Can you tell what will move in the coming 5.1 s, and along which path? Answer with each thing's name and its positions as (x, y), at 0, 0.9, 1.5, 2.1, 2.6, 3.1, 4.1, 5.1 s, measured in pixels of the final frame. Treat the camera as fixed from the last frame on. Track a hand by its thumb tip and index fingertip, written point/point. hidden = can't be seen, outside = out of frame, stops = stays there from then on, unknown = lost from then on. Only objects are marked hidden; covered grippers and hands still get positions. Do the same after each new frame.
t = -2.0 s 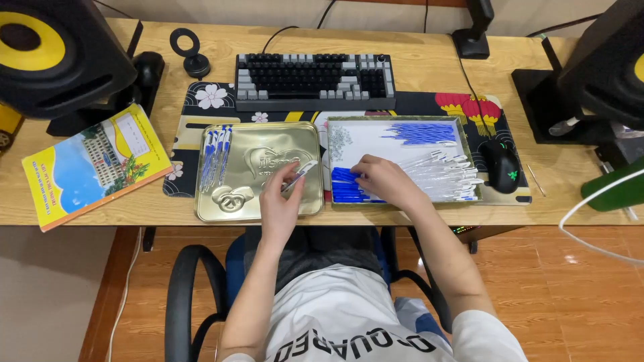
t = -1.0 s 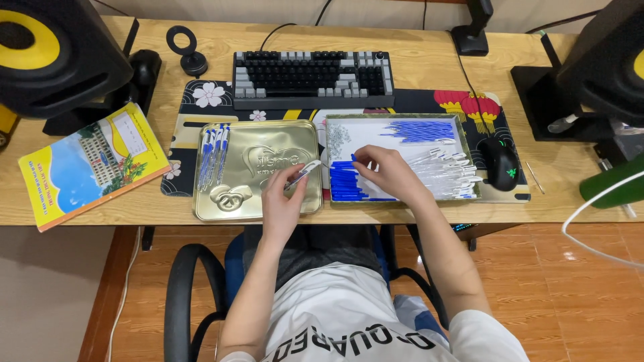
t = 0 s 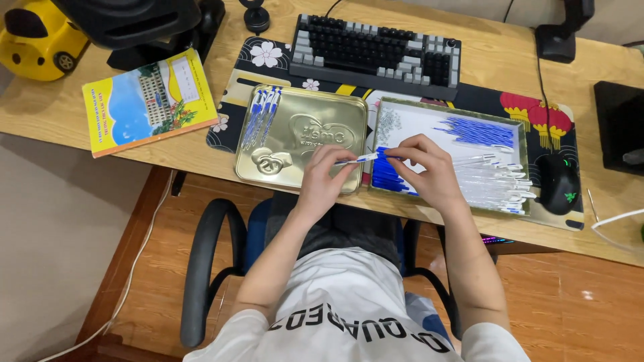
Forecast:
clear pen barrel with white clip: (357, 160) (366, 164) (378, 168) (358, 164) (359, 162) (355, 160) (348, 150) (333, 150)
blue pen clicker: (381, 154) (387, 161) (397, 167) (384, 157) (382, 155) (380, 152) (361, 138) (344, 139)
black computer mouse: (558, 183) (558, 183) (558, 183) (558, 183) (556, 178) (579, 192) (563, 188) (557, 186)
left hand: (356, 164)/(355, 158) (361, 167)/(364, 162) (373, 171)/(379, 165) (366, 170)/(363, 141) (363, 167)/(363, 144) (359, 165)/(358, 145) (347, 159)/(346, 141) (338, 154)/(337, 144)
right hand: (391, 158)/(386, 153) (392, 162)/(387, 159) (366, 178)/(382, 125) (507, 153)/(513, 132) (542, 188)/(578, 167) (565, 198)/(593, 189) (550, 195)/(585, 181) (548, 192)/(576, 179)

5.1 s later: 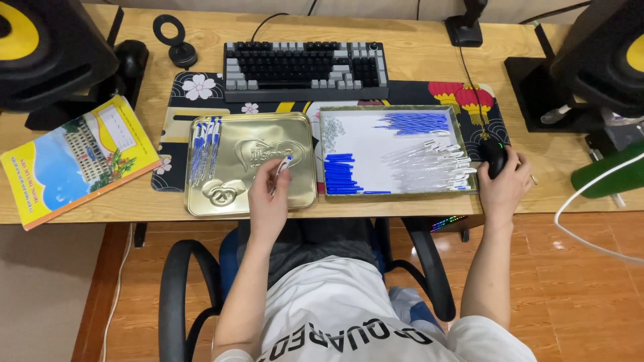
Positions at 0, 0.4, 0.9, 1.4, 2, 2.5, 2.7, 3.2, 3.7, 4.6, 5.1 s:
clear pen barrel with white clip: (281, 169) (275, 190) (283, 176) (286, 181) (286, 187) (270, 151) (254, 132) (243, 131) (237, 132) (232, 146) (232, 146)
blue pen clicker: (290, 157) (292, 161) (295, 165) (299, 174) (285, 153) (274, 137) (257, 121) (253, 118) (242, 117) stops
left hand: (286, 172)/(284, 163) (290, 181)/(287, 181) (290, 177)/(292, 166) (300, 180)/(293, 172) (302, 182)/(295, 181) (274, 158)/(266, 137) (260, 140)/(245, 119) (229, 136)/(230, 140) (234, 138)/(222, 140) (269, 162)/(261, 187) (271, 167)/(265, 191)
right hand: (488, 165)/(507, 148) (486, 165)/(505, 149) (485, 165)/(504, 149) (486, 165)/(506, 148) (487, 165)/(506, 148) (485, 164)/(504, 148) (484, 163)/(504, 148) (484, 164)/(504, 147) (484, 164)/(503, 147) (407, 150)/(403, 145) (398, 161)/(397, 159)

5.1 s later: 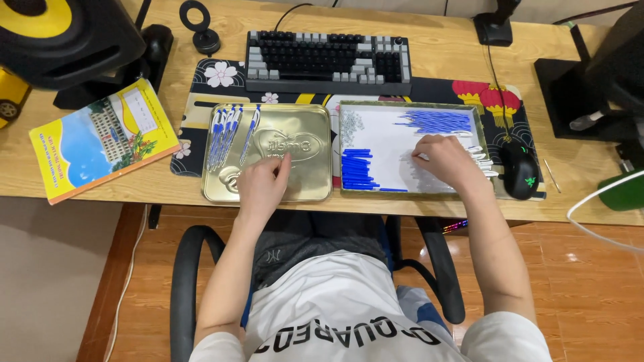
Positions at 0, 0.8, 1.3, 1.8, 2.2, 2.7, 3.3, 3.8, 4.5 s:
clear pen barrel with white clip: hidden hidden (310, 178) (295, 166) (305, 171) (313, 174) (344, 189) (338, 185) (325, 185)
left hand: (288, 159)/(280, 182) (313, 173)/(304, 194) (319, 171)/(314, 194) (295, 159)/(302, 157) (304, 164)/(312, 163) (315, 171)/(318, 167) (349, 193)/(351, 179) (341, 191)/(344, 178) (333, 187)/(336, 173)
right hand: (417, 160)/(415, 158) (414, 154)/(411, 151) (406, 152)/(402, 144) (348, 140)/(345, 125) (356, 123)/(350, 116) (360, 115)/(352, 106) (357, 178)/(358, 171) (356, 174)/(356, 169) (394, 163)/(393, 163)

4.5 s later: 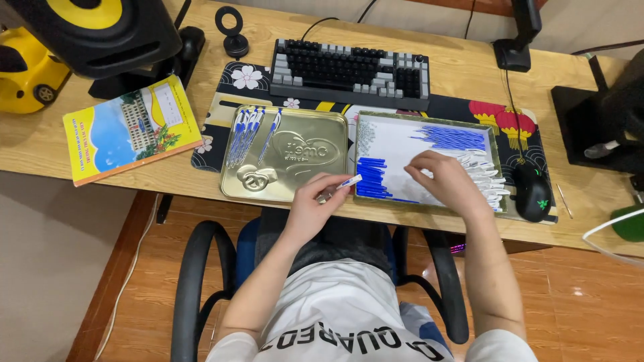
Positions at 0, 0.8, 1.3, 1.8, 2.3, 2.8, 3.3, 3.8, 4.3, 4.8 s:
black computer mouse: (532, 191) (532, 191) (531, 179) (529, 177) stops
clear pen barrel with white clip: (342, 186) (344, 185) (335, 183) (337, 183) (335, 184) (336, 183) (335, 183) (325, 183) stops
left hand: (349, 188)/(353, 175) (350, 188)/(353, 176) (339, 185)/(345, 176) (340, 187)/(346, 177) (339, 186)/(346, 178) (338, 187)/(345, 178) (339, 186)/(345, 175) (328, 183)/(335, 176) stops
right hand: (410, 171)/(409, 171) (437, 179)/(433, 175) (522, 165)/(544, 155) (522, 168)/(540, 160) (519, 167)/(541, 156) (517, 170)/(535, 165) (518, 169)/(538, 159) (539, 160)/(551, 153) (525, 166)/(532, 164) (526, 167)/(536, 159)

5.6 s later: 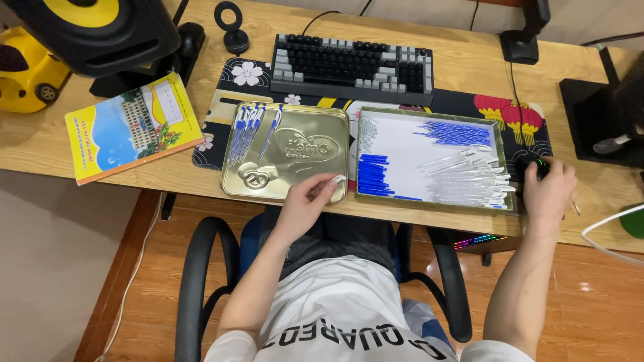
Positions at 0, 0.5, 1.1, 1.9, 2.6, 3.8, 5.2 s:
clear pen barrel with white clip: (331, 183) (365, 235) (348, 212) (337, 196) (333, 200) (329, 193) (343, 191)
thin blue ink refill: hidden hidden hidden hidden hidden (423, 128) (364, 186)
left hand: (334, 184)/(342, 178) (377, 241)/(399, 246) outside/(434, 343) (337, 198)/(343, 190) (342, 202)/(342, 196) (335, 197)/(340, 186) (357, 190)/(360, 179)
right hand: (534, 164)/(543, 159) (530, 162)/(551, 158) (529, 164)/(549, 155) (528, 167)/(546, 155) (526, 167)/(541, 157) (425, 138)/(425, 136) (367, 184)/(361, 184)

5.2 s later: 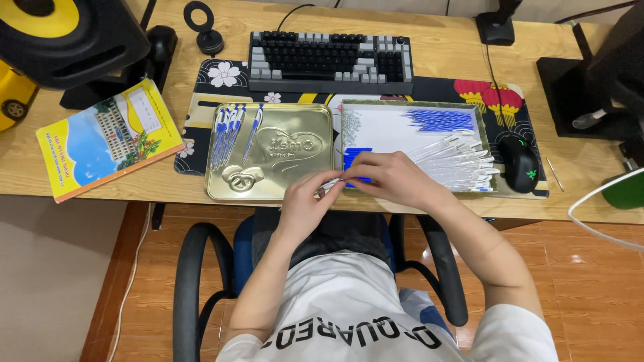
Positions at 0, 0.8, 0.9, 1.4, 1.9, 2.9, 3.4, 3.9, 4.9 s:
black computer mouse: (519, 164) (519, 164) (519, 164) (510, 154) (514, 153) (511, 152) (516, 165) stops
clear pen barrel with white clip: (328, 186) (331, 191) (327, 192) (314, 189) (314, 190) (308, 191) (306, 182) (278, 163) (331, 178)
thin blue ink refill: (347, 180) (352, 183) (360, 178) (320, 186) (315, 189) (305, 192) (303, 186) (282, 173) (326, 181)
blue pen clicker: hidden hidden hidden hidden hidden hidden hidden (366, 151) (360, 169)
left hand: (342, 184)/(344, 173) (344, 190)/(345, 183) (342, 190)/(344, 182) (327, 188)/(329, 181) (327, 187)/(329, 182) (321, 189)/(325, 184) (313, 180)/(319, 169) (269, 144)/(267, 132) (340, 178)/(346, 167)
right hand: (350, 177)/(344, 178) (356, 192)/(337, 180) (383, 169)/(370, 147) (502, 150)/(517, 136) (504, 154)/(527, 145) (503, 154)/(526, 136) (465, 117)/(463, 112) (367, 148)/(365, 144) (361, 173)/(354, 166)

